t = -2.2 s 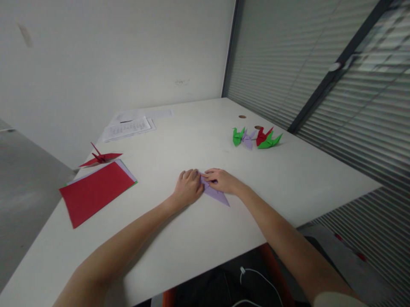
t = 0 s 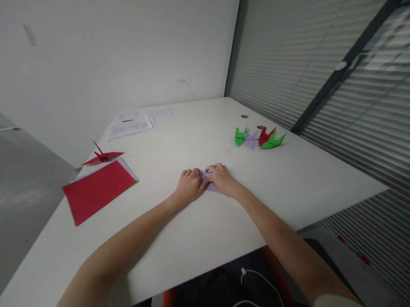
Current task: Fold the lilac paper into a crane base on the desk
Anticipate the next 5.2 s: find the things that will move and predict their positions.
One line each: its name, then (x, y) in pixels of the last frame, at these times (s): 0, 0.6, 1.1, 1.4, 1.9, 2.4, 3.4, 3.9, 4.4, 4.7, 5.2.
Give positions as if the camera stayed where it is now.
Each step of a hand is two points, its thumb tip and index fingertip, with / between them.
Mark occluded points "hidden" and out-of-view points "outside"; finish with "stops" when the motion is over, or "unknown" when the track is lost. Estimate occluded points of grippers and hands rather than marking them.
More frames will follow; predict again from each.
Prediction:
lilac folded paper: (209, 183) (209, 180) (209, 180) (210, 180) (209, 180) (207, 175) (201, 178) (201, 179) (200, 177) (200, 173) (206, 177)
left hand: (206, 181)/(203, 178) (205, 183)/(205, 180) (210, 193)/(207, 181) (211, 193)/(208, 182) (210, 192)/(206, 183) (211, 191)/(204, 182) (204, 183)/(207, 181) (204, 182)/(205, 180) (199, 182)/(201, 174) (196, 180)/(203, 179) (201, 182)/(205, 181)
right hand: (209, 181)/(204, 182) (211, 179)/(203, 179) (212, 179)/(203, 178) (210, 179)/(202, 177) (211, 178)/(201, 176) (218, 171)/(213, 169) (210, 182)/(211, 181) (210, 182)/(211, 180) (212, 181)/(211, 178) (209, 180)/(206, 181) (214, 179)/(205, 180)

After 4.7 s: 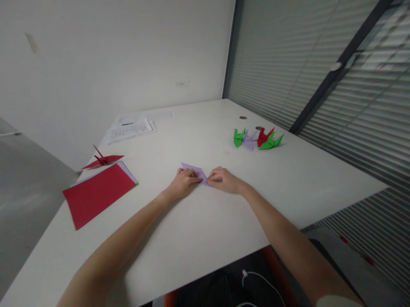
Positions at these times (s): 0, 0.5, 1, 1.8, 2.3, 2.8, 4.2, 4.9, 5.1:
lilac folded paper: (200, 175) (205, 179) (206, 183) (207, 184) (207, 183) (207, 183) (207, 183) (207, 183) (206, 177)
left hand: (196, 181)/(203, 181) (201, 184)/(205, 182) (205, 187)/(207, 184) (202, 182)/(202, 182) (201, 181)/(204, 181) (200, 181)/(203, 181) (203, 181)/(203, 179) (202, 182)/(206, 181) (207, 188)/(203, 181)
right hand: (208, 182)/(206, 183) (214, 180)/(205, 182) (210, 184)/(204, 183) (207, 177)/(207, 178) (205, 174)/(211, 176) (206, 174)/(211, 177) (205, 174)/(210, 177) (207, 172)/(216, 172) (213, 167)/(217, 169)

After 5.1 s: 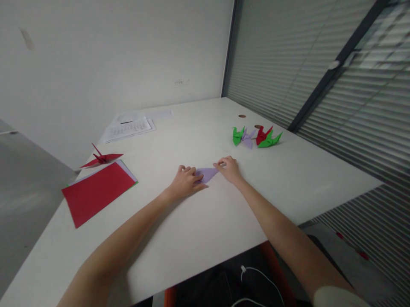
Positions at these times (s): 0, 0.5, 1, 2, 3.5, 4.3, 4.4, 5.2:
left hand: (206, 186)/(203, 179) (206, 186)/(205, 180) (197, 182)/(204, 177) (201, 181)/(202, 175) (202, 182)/(202, 182) (198, 177)/(201, 173) (198, 178)/(199, 173) (203, 179)/(200, 168)
right hand: (212, 165)/(216, 167) (205, 182)/(204, 179) (207, 184)/(206, 179) (203, 178)/(203, 176) (209, 180)/(206, 179) (215, 170)/(210, 164) (213, 170)/(208, 161) (212, 167)/(210, 167)

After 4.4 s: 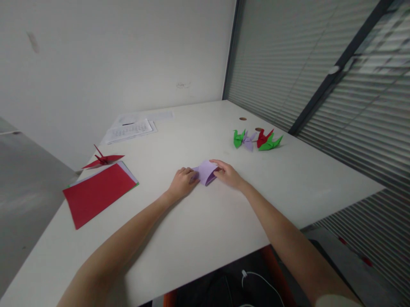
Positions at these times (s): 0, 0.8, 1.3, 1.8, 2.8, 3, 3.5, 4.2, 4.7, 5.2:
left hand: (199, 180)/(199, 175) (203, 181)/(200, 170) (204, 184)/(200, 171) (204, 185)/(201, 169) (201, 185)/(202, 173) (200, 185)/(202, 173) (203, 187)/(202, 171) (206, 184)/(201, 175) (205, 180)/(203, 169) (197, 176)/(196, 164)
right hand: (213, 172)/(208, 164) (213, 170)/(210, 169) (208, 172)/(205, 173) (208, 174)/(205, 174) (207, 186)/(204, 186) (206, 186)/(199, 185) (208, 184)/(200, 182) (204, 181)/(208, 185) (204, 178)/(206, 181) (210, 171)/(211, 165)

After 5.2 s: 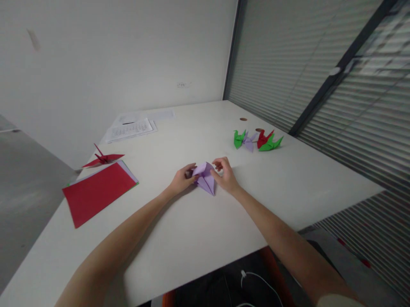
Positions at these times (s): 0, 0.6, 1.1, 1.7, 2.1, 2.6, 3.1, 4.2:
left hand: (197, 176)/(197, 164) (202, 177)/(203, 172) (201, 179)/(205, 173) (206, 183)/(206, 179) (202, 175)/(201, 180) (198, 176)/(198, 163) (196, 174)/(197, 172) (198, 171)/(197, 177)
right hand: (210, 171)/(211, 165) (210, 175)/(212, 172) (209, 176)/(205, 172) (211, 176)/(207, 176) (207, 176)/(205, 176) (213, 172)/(207, 170) (211, 173)/(203, 172) (206, 171)/(204, 173)

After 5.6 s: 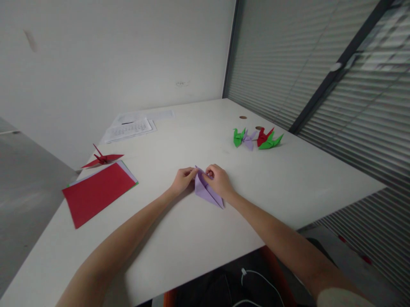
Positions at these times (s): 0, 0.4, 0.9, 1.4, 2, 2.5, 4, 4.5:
lilac folded paper: (206, 188) (205, 187) (209, 189) (204, 188) (198, 185) (196, 187) (214, 178) (209, 178)
left hand: (200, 169)/(197, 178) (197, 168)/(196, 177) (202, 171)/(202, 169) (197, 170)/(195, 169) (191, 164)/(191, 166) (192, 164)/(192, 166) (208, 197)/(212, 190) (207, 185)/(205, 179)
right hand: (204, 174)/(207, 176) (203, 174)/(206, 176) (203, 171)/(206, 173) (200, 176)/(202, 177) (200, 179)/(194, 172) (199, 175)/(196, 173) (216, 163)/(218, 164) (215, 176)/(210, 166)

